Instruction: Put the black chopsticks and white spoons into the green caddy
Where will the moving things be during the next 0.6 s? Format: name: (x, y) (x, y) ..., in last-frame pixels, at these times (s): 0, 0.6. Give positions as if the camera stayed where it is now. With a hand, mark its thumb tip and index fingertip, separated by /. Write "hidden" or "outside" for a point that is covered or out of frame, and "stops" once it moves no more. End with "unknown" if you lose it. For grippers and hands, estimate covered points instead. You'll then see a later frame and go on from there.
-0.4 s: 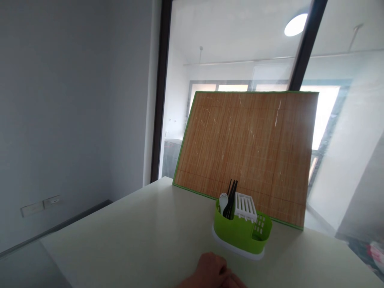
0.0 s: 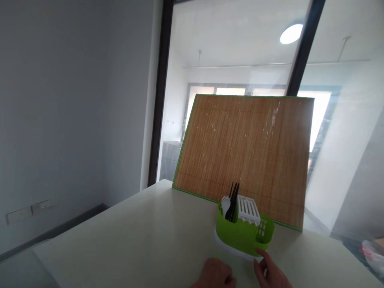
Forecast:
right hand: (259, 260)/(257, 248) (261, 246)/(264, 249)

